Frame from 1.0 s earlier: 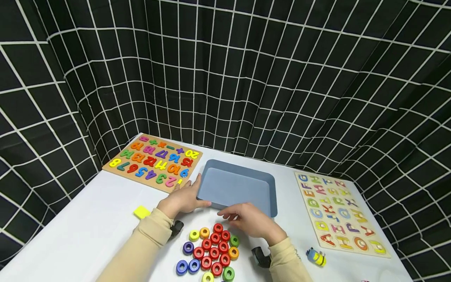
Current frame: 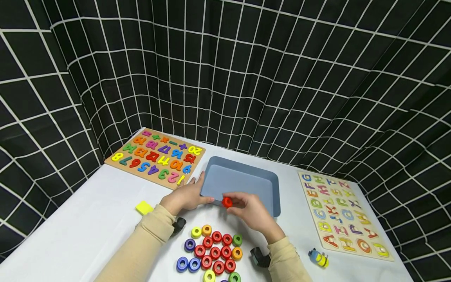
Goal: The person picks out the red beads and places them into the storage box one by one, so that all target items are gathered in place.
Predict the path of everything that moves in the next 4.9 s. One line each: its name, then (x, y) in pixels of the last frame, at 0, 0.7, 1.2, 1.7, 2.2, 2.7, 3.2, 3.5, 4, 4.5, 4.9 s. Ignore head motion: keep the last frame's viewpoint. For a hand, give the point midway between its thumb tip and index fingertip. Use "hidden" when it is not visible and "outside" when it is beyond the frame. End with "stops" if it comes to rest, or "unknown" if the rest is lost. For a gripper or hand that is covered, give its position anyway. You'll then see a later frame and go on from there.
red ring bead: (227, 202) (238, 203) stops
red ring bead: (227, 240) (227, 240) (227, 240) (226, 237) (252, 196) (251, 205) stops
red ring bead: (225, 252) (225, 252) (225, 252) (225, 252) (225, 252) (225, 252) (225, 252) (225, 252) (224, 254) (256, 194) (258, 200)
right hand: (229, 205) (245, 194) (231, 225) (229, 240) (254, 200) (258, 200) (245, 208) (231, 240) (227, 255) (259, 197) (267, 198)

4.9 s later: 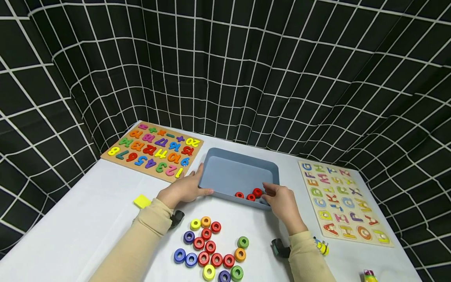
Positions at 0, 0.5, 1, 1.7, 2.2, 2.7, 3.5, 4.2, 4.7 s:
red ring bead: (228, 261) (228, 261) (228, 261) (226, 248) (233, 184) (225, 190) stops
red ring bead: (216, 227) (216, 227) (216, 227) (216, 227) (216, 227) (216, 227) (216, 226) (243, 189) hidden
right hand: (267, 189) (251, 195) (232, 256) (231, 245) (239, 185) (233, 195) (221, 226) (250, 183) (242, 185)

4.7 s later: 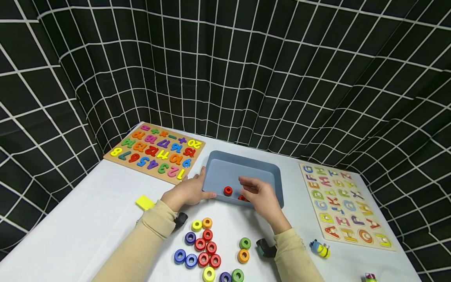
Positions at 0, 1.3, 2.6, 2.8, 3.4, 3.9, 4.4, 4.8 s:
red ring bead: (207, 234) (232, 187) (237, 193) stops
red ring bead: (211, 248) (211, 248) (211, 248) (211, 247) (236, 191) (261, 182) stops
right hand: (243, 186) (235, 191) (218, 234) (216, 247) (240, 193) (266, 182) (262, 181) (224, 231)

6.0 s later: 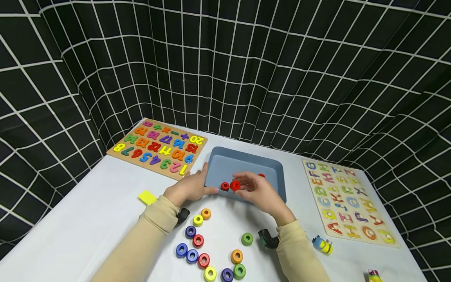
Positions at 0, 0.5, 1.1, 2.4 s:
red ring bead: (198, 240) (198, 240) (198, 240) (242, 177)
right hand: (237, 189) (239, 177) (225, 221) (243, 178)

